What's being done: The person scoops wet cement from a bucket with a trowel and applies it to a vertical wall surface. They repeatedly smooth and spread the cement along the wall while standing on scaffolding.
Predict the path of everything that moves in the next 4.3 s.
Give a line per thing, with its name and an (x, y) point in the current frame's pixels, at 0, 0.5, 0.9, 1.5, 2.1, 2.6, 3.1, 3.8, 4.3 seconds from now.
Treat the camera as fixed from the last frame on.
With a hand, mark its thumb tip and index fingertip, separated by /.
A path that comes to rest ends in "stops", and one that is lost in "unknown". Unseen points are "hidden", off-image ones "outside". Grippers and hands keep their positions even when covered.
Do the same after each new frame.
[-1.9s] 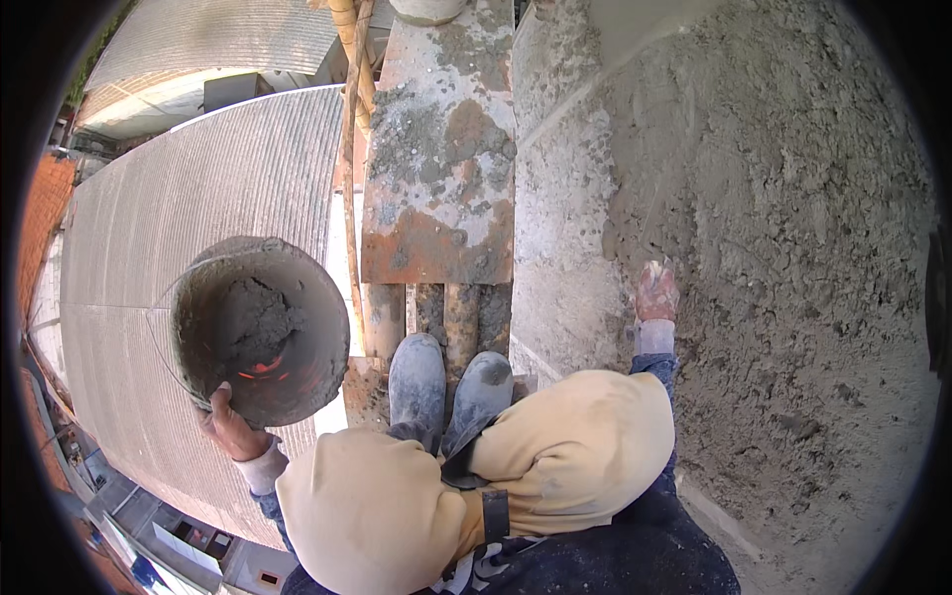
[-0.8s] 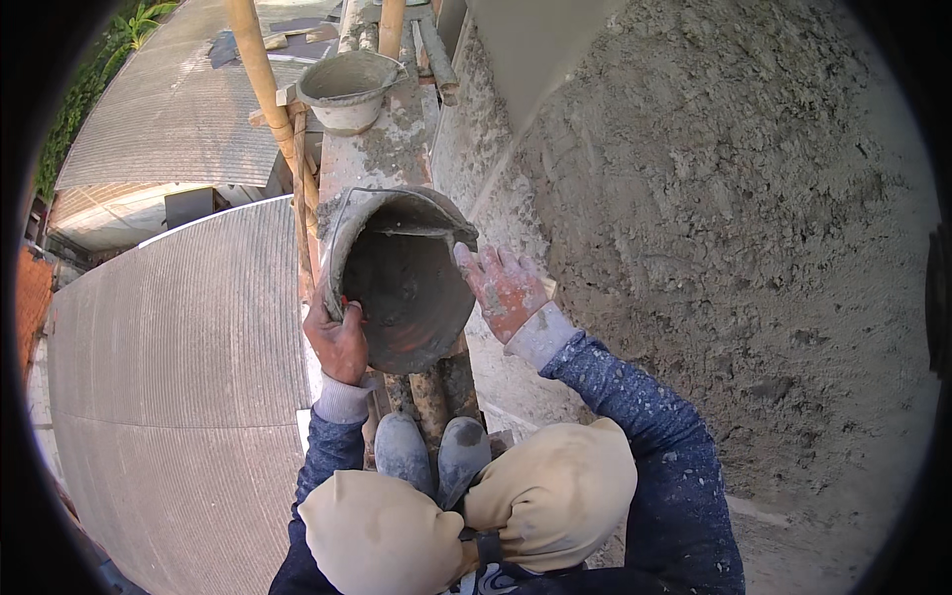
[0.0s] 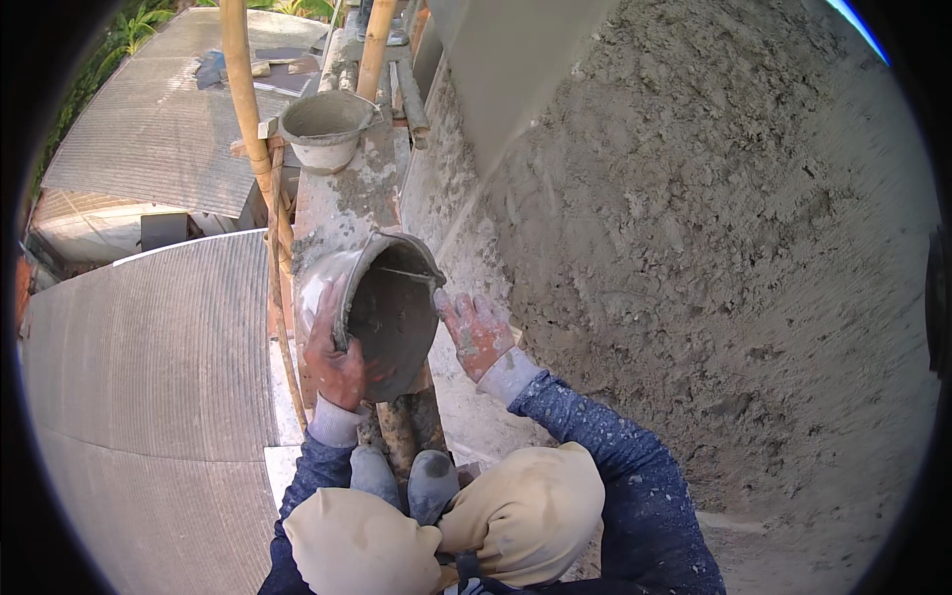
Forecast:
steel trowel with wooden handle: (424, 280) (431, 279) (419, 355) (401, 376) (418, 368) (492, 387) (520, 387) (543, 379) (544, 391)
cement-caked bucket with red-streaked bottom: (372, 315) (367, 310) (391, 332) (392, 340) (368, 337) (258, 352) (213, 402) (220, 425) (227, 433)
left hand: (344, 340)/(337, 289) (361, 336)/(364, 286) (356, 358)/(369, 301) (360, 344)/(343, 324) (330, 342)/(316, 328) (222, 364)/(206, 353) (175, 416)/(161, 414) (183, 447)/(172, 445) (193, 452)/(181, 448)
right hand: (462, 338)/(448, 301) (474, 324)/(459, 286) (464, 393)/(458, 368) (421, 429)/(432, 405) (448, 437)/(461, 414) (497, 432)/(510, 415) (529, 420)/(538, 416) (546, 412)/(563, 404) (556, 436)/(571, 414)

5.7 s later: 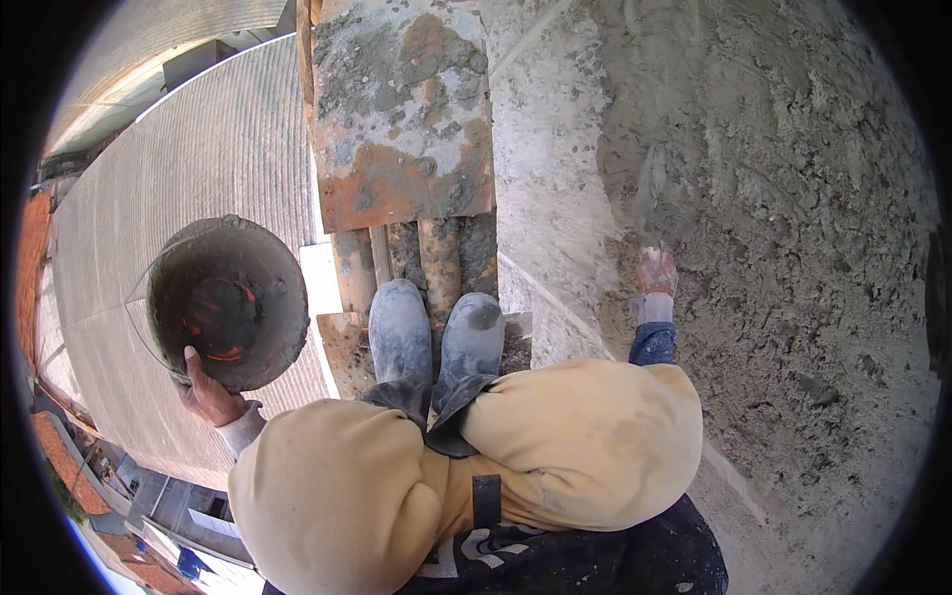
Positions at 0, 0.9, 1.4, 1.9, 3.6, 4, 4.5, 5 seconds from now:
steel trowel with wooden handle: (650, 205) (647, 225) (634, 224) (474, 74) (498, 128) (449, 175) (440, 172) (410, 181)
cement-caked bucket with red-streaked bottom: (228, 305) (234, 291) (222, 264) (380, 111) (416, 150) (413, 139) (411, 149) (404, 141)
left hand: (189, 348)/(182, 342) (194, 335)/(188, 325) (179, 323)/(170, 304) (320, 121)/(301, 100) (371, 168)/(351, 136) (376, 168)/(346, 135) (378, 177)/(349, 134) (363, 169)/(332, 134)
right hand: (646, 249)/(649, 250) (655, 294)/(680, 266) (629, 265)/(648, 247) (569, 176)/(566, 124) (519, 221)/(515, 192) (489, 256)/(503, 212) (486, 215)/(481, 192) (449, 251)/(453, 223)

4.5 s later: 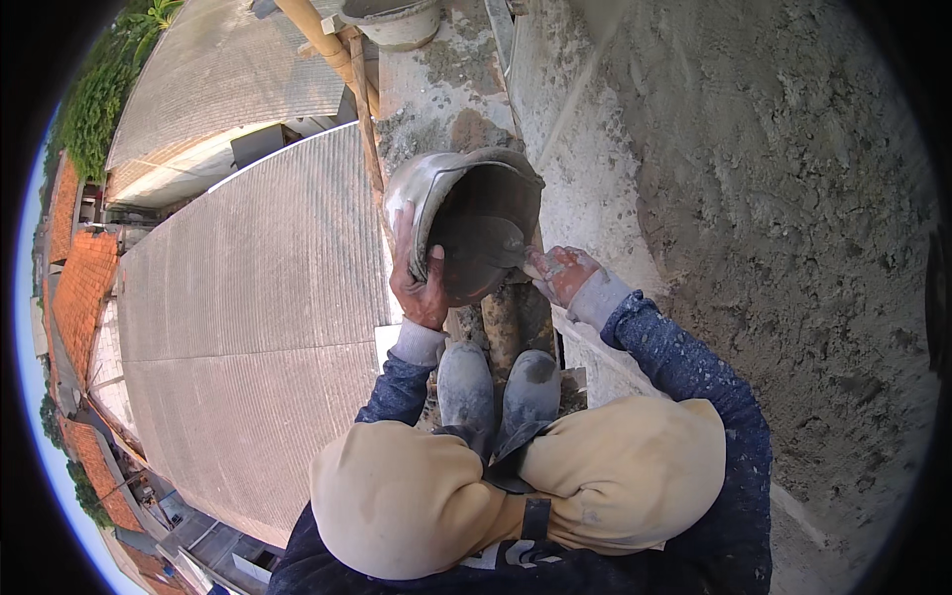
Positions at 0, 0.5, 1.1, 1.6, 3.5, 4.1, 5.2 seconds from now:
steel trowel with wooden handle: (494, 245) (469, 254) (476, 236) (692, 158) (644, 246) (671, 542) hidden
cement-caked bucket with red-streaked bottom: (464, 225) (458, 218) (428, 211) (314, 255) (259, 422) (152, 397) (253, 58)
left hand: (439, 246)/(415, 214) (428, 241)/(402, 215) (375, 234)/(367, 221) (267, 296)/(264, 283) (218, 455)/(224, 448) (111, 450)/(131, 437) (217, 108)/(234, 119)
right hand: (537, 281)/(531, 261) (505, 312)/(508, 289) (531, 295)/(539, 258) (704, 190)/(709, 179) (660, 279)/(680, 267) (662, 586)/(677, 563) unknown

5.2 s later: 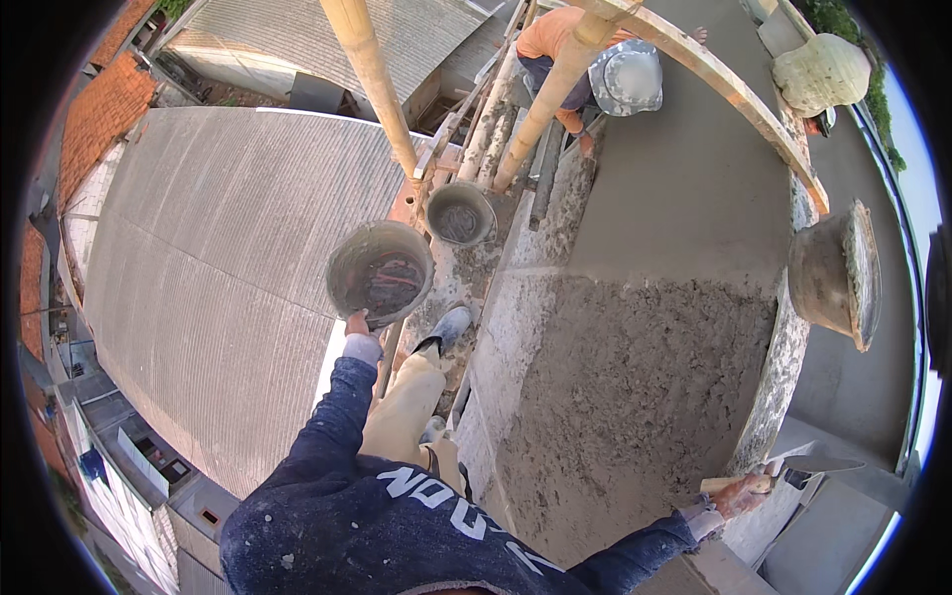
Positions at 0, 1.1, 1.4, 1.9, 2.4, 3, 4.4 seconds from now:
steel trowel with wooden handle: (800, 467) (798, 449) (788, 451) (744, 453) (735, 553) (726, 517) (731, 508)
cement-caked bucket with red-streaked bottom: (379, 274) (457, 236) (484, 281) (632, 276) (816, 416) hidden (851, 157)
whitish bucket with cement residue: (460, 216) (460, 216) (500, 279) (638, 289) (792, 406) (852, 108) (820, 153)
left hand: (363, 308)/(365, 305) (447, 259)/(439, 261) (451, 291)/(446, 287) (569, 268)/(587, 240) (797, 391)/(799, 358) unknown
right hand: (760, 476)/(773, 471) (759, 456)/(761, 463) (743, 462)/(754, 469) (732, 455)/(737, 467) (689, 545)/(704, 550) (702, 518)/(718, 523) (702, 504)/(713, 514)

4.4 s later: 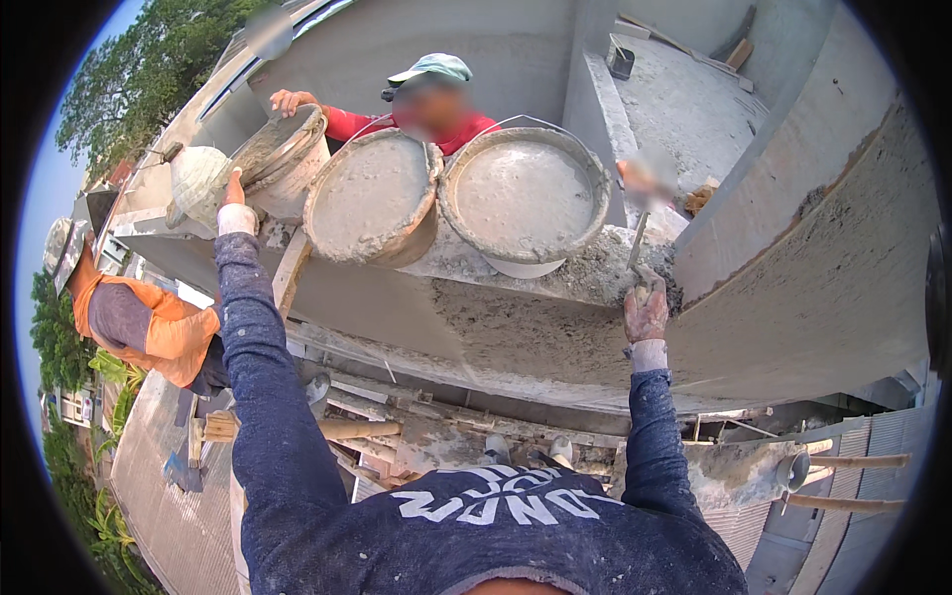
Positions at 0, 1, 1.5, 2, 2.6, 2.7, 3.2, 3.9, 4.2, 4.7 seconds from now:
steel trowel with wooden handle: (638, 250) (620, 222) (614, 221) (602, 210) (589, 214) (591, 217) (602, 216) (660, 407) (743, 414) (751, 427)
white bucket full of wet cement: (524, 201) (524, 201) (524, 201) (519, 207) (513, 223) (502, 234) (505, 414) (564, 480) (626, 503) (627, 508)
left hand: (238, 167)/(235, 189) (476, 125)/(452, 107) (479, 65)/(473, 86) (477, 138)/(462, 151) (487, 102)/(472, 115) (457, 101)/(447, 109) (427, 353)/(423, 387) (543, 492)/(549, 519) (607, 529)/(618, 550) (624, 522)/(631, 529)
right hand: (633, 292)/(644, 272) (614, 284)/(632, 267) (607, 286)/(626, 269) (594, 287)/(613, 267) (589, 290)/(598, 271) (591, 288)/(600, 270) (600, 288)/(612, 269) (690, 431)/(694, 408) (764, 438)/(765, 422) (773, 444)/(773, 429)

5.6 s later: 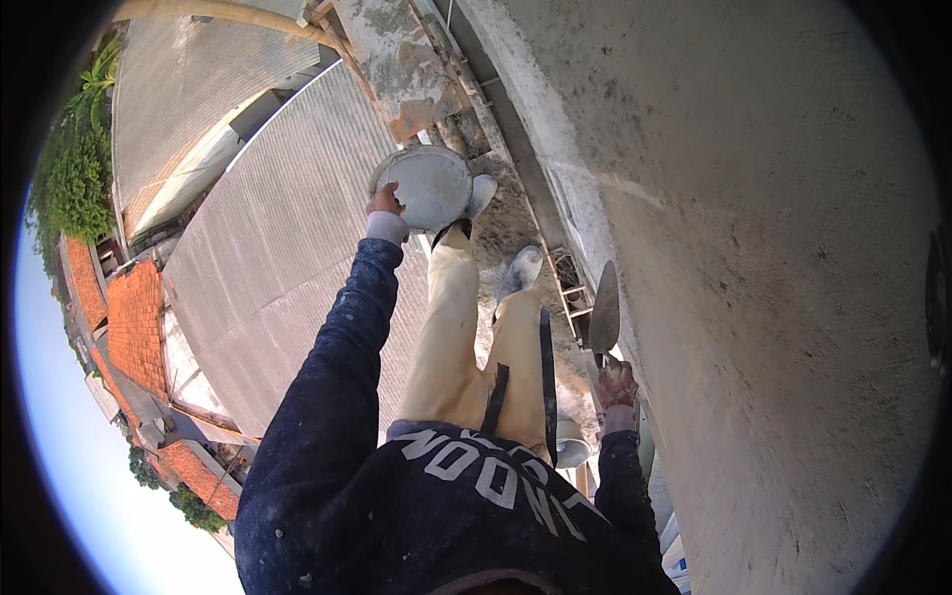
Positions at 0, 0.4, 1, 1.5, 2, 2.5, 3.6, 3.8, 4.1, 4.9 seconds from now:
steel trowel with wooden handle: (605, 320) (593, 301) (498, 191) (485, 208) (478, 210) (497, 178) (596, 115) (551, 136) (487, 196) (510, 177)
white bucket full of wet cement: (425, 189) (457, 204) (460, 211) (474, 206) (469, 207) (466, 212) stops
left hand: (392, 183)/(397, 188) (446, 207)/(442, 213) (427, 234)/(420, 226) (452, 238)/(448, 235) (441, 238)/(436, 231) (430, 231)/(434, 228) (432, 226)/(438, 220) (433, 226)/(430, 220) (432, 218)/(430, 211) (422, 228)/(428, 225)
right hand: (601, 372)/(616, 361) (597, 350)/(614, 334) (539, 215)/(529, 197) (504, 232)/(503, 217) (518, 235)/(516, 217) (525, 208)/(532, 193) (598, 148)/(604, 143) (577, 176)/(578, 161) (509, 201)/(500, 189) (533, 207)/(539, 191)

